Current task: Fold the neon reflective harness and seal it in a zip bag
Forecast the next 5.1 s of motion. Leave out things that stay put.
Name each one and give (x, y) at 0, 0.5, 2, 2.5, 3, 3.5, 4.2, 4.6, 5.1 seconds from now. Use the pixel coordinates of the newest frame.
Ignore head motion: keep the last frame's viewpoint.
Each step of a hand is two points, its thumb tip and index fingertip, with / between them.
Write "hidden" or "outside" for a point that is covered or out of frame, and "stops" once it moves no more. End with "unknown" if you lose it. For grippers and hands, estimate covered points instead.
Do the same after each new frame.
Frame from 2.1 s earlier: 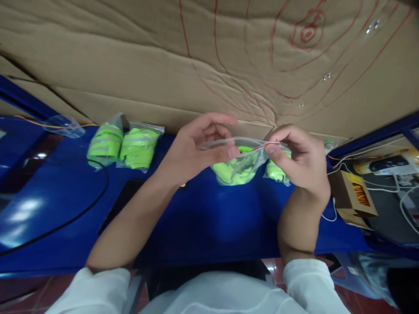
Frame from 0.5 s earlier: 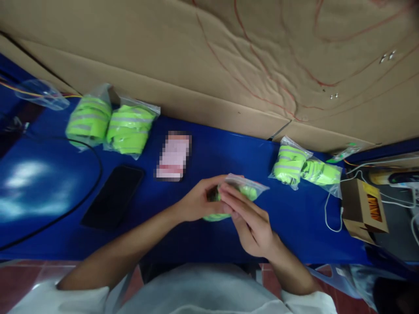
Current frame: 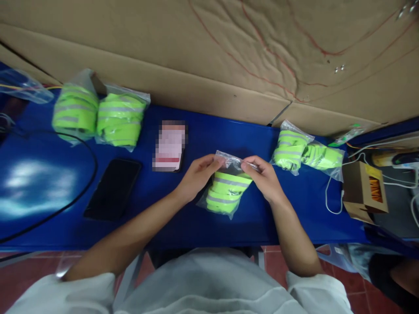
zip bag with neon reflective harness: (227, 188) (222, 184) (224, 195) (223, 194) (224, 196) (223, 200) (226, 196) stops
left hand: (226, 160)/(227, 163) (216, 151)/(212, 156) (226, 162)/(223, 167) (228, 166)/(229, 168) (231, 168)/(231, 171) (233, 175)/(230, 174) (228, 166)/(235, 169) (229, 165)/(230, 166) (228, 166)/(232, 167)
right hand: (243, 163)/(241, 165) (249, 161)/(247, 165) (240, 174)/(245, 178) (239, 173)/(242, 176) (238, 174)/(239, 176) (235, 177)/(237, 178) (238, 173)/(238, 172) stops

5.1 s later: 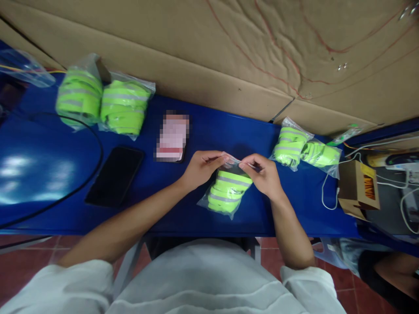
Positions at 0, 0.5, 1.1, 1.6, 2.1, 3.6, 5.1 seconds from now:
zip bag with neon reflective harness: (227, 187) (226, 190) (226, 189) (227, 171) (234, 165) (171, 115) (171, 115)
left hand: (231, 157)/(234, 159) (234, 164)/(231, 164) (235, 165)/(233, 164) (220, 143)/(227, 143) (191, 144)/(166, 115) (238, 227)/(245, 222) (232, 219)/(237, 221)
right hand: (240, 164)/(241, 166) (238, 166)/(238, 169) (243, 166)/(241, 167) (246, 174)/(241, 164) (243, 168)/(244, 168) (246, 164)/(244, 150) (249, 166)/(245, 158)

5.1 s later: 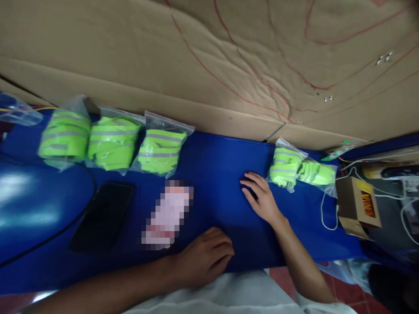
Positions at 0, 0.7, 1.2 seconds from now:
left hand: (229, 256)/(234, 258) (230, 248)/(234, 251) (210, 287)/(218, 283)
right hand: (244, 191)/(240, 184) (244, 194)/(240, 186) (269, 181)/(282, 163)

